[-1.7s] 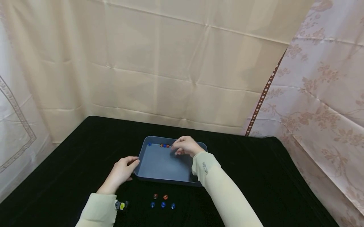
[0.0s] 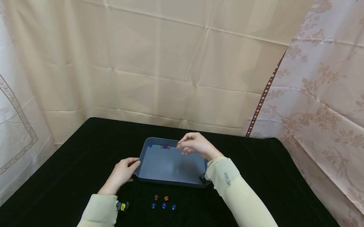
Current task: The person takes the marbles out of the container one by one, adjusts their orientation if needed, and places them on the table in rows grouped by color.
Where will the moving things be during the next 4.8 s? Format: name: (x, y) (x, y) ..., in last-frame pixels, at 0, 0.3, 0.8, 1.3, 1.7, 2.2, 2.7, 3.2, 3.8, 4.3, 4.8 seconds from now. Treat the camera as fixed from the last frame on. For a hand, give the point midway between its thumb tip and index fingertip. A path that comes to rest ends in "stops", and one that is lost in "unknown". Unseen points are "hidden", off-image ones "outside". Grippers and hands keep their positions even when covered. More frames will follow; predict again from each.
red glass marble: (178, 144) (180, 147) (181, 150) (180, 157) (181, 163) (182, 170) (180, 178) (179, 185) (178, 193) (177, 196) (176, 197)
right hand: (179, 145) (181, 146) (183, 150) (182, 157) (183, 163) (184, 170) (181, 179) (180, 185) (178, 194) (177, 197) (175, 198)

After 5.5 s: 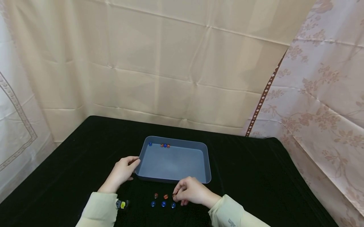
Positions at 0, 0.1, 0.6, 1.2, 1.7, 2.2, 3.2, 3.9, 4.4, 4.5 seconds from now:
right hand: (174, 197) (175, 197) (174, 198) (175, 199) (175, 198) (178, 194) (177, 170) (176, 155) (174, 148) (174, 148)

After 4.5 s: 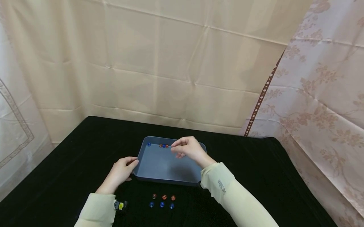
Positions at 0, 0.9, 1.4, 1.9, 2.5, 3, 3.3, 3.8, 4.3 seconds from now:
right hand: (172, 148) (168, 140) (166, 140) (167, 141) (168, 144) (167, 147) (166, 147) stops

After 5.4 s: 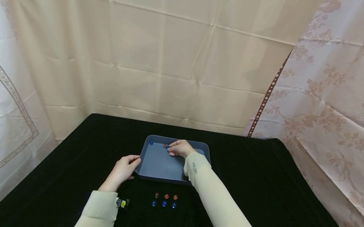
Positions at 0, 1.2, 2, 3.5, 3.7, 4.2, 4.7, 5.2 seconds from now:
red glass marble: (170, 146) (169, 140) (176, 139) (192, 157) (192, 160) (193, 169) (189, 179) (188, 186)
right hand: (168, 149) (169, 139) (177, 138) (192, 157) (192, 160) (192, 171) (188, 180) (187, 186)

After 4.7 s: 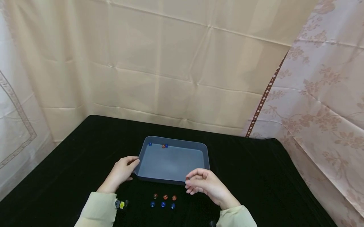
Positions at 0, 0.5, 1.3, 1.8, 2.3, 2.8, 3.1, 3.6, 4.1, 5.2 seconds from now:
red glass marble: (188, 179) (187, 186) (185, 196) (184, 198) stops
right hand: (187, 180) (185, 186) (185, 197) (183, 198) (182, 199) (182, 200) (182, 199) (183, 200) (185, 195) (177, 169)

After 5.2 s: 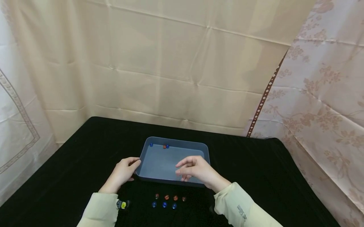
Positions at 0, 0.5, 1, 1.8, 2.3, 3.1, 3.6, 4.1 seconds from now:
right hand: (177, 169) (176, 156) (174, 145) (171, 142) (170, 143) (169, 146) stops

